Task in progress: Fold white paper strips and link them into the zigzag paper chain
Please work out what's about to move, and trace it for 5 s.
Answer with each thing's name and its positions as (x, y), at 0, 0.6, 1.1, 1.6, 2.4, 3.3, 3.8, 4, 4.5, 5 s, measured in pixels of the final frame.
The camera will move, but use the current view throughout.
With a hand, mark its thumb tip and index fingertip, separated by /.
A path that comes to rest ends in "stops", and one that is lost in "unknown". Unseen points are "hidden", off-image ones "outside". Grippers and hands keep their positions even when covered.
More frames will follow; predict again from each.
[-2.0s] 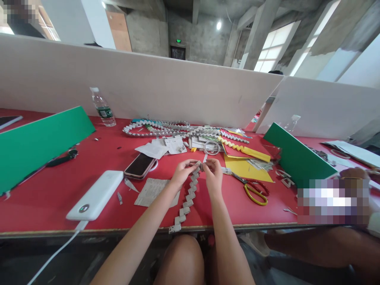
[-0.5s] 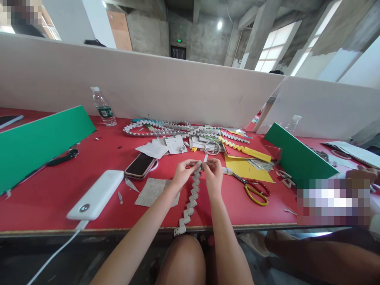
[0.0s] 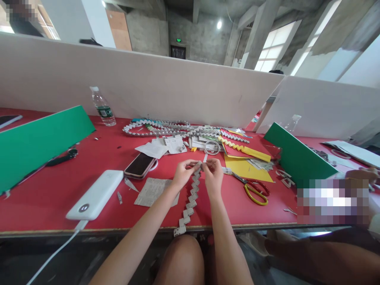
white zigzag paper chain: (192, 202) (189, 199) (187, 200) (185, 199) (185, 198) (183, 197) (182, 197) (182, 198) (183, 198) (185, 199)
left hand: (201, 165)/(200, 162) (202, 166)/(201, 162) (201, 167)/(204, 161) (203, 167)/(205, 162) (202, 166)/(202, 159) (204, 168)/(199, 165) (204, 168)/(200, 166) (204, 170)/(203, 168) (205, 171)/(205, 168) (210, 177)/(207, 172)
right hand: (205, 163)/(207, 162) (203, 165)/(207, 161) (203, 167)/(208, 167) (205, 168)/(211, 166) (205, 168)/(207, 166) (207, 172)/(204, 163) (208, 171)/(207, 164) (213, 169)/(210, 164) (212, 170)/(208, 168) (213, 171)/(209, 171)

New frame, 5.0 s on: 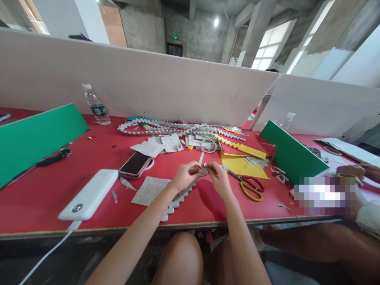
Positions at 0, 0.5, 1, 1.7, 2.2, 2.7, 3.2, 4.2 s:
left hand: (205, 175)/(203, 169) (207, 176)/(201, 172) (201, 167)/(197, 166) (200, 165)/(195, 165) (199, 168)/(197, 168) (202, 169)/(199, 169) (200, 164)/(195, 164) (201, 168)/(196, 167)
right hand: (209, 169)/(205, 169) (206, 170)/(203, 171) (207, 169)/(202, 163) (203, 171)/(200, 161) (204, 168)/(201, 168) (206, 169)/(203, 170) (205, 169)/(203, 160) (205, 168)/(200, 164)

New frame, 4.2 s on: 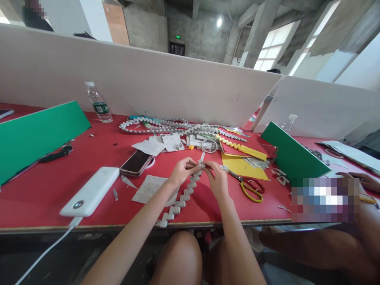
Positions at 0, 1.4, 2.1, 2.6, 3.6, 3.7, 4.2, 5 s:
white zigzag paper chain: (185, 197) (180, 205) (184, 203) (182, 202) (181, 199) stops
folded white paper strip: hidden hidden hidden (222, 166) (229, 158) (221, 157) (198, 161) (195, 157)
left hand: (202, 168)/(197, 167) (199, 176)/(199, 175) (199, 174)/(199, 173) (199, 171)/(198, 172) (198, 169)/(197, 170) (199, 169)/(200, 170) (198, 167)/(201, 166) (194, 162)/(194, 155)
right hand: (205, 168)/(201, 163) (199, 168)/(195, 169) (200, 168)/(196, 166) (221, 164)/(218, 162) (236, 154)/(235, 151) (224, 156)/(223, 151) (201, 159)/(199, 155) (197, 158)/(196, 156)

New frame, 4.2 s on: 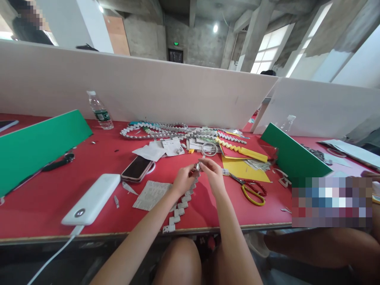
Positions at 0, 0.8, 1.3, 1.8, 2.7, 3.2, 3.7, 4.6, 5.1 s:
white zigzag paper chain: (184, 202) (182, 202) (184, 197) (198, 199) stops
left hand: (199, 172)/(201, 171) (194, 167)/(194, 159) (196, 166)/(196, 160) (196, 167)/(197, 160) (193, 163)/(192, 158) (194, 164)/(194, 158) stops
right hand: (201, 163)/(199, 160) (197, 162)/(196, 161) (203, 159)/(206, 164) (201, 158)/(203, 152) (201, 158)/(201, 161) (203, 159)/(204, 161) (197, 163)/(196, 162) stops

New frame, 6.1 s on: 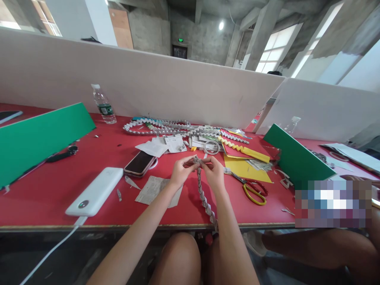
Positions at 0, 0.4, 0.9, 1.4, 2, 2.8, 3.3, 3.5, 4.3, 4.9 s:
right hand: (202, 163)/(202, 163) (203, 161)/(203, 161) (202, 164)/(201, 163) (205, 163)/(206, 160) (203, 161)/(197, 157) (204, 162)/(207, 160) (204, 163)/(206, 160) (204, 163)/(206, 161) (204, 167)/(205, 164) (203, 161)/(208, 163)

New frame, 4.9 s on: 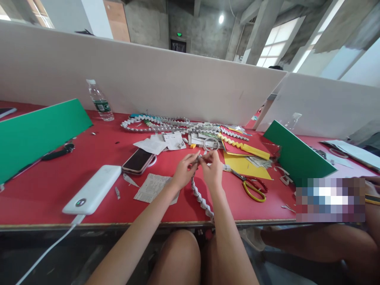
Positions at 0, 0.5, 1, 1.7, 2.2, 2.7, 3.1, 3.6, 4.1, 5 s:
left hand: (198, 163)/(202, 151) (198, 161)/(198, 151) (199, 161)/(196, 149) (195, 158)/(191, 157) (197, 159)/(193, 155) (203, 167)/(199, 162) (203, 170)/(198, 163) (200, 165)/(196, 158) (202, 166)/(198, 159) (196, 158)/(193, 157)
right hand: (202, 159)/(207, 160) (201, 159)/(205, 158) (202, 158)/(204, 157) (202, 157)/(204, 158) (201, 158)/(201, 156) (202, 159)/(199, 156) (201, 160)/(199, 160) (202, 157)/(201, 155) (202, 157)/(202, 155) (201, 156)/(201, 151)

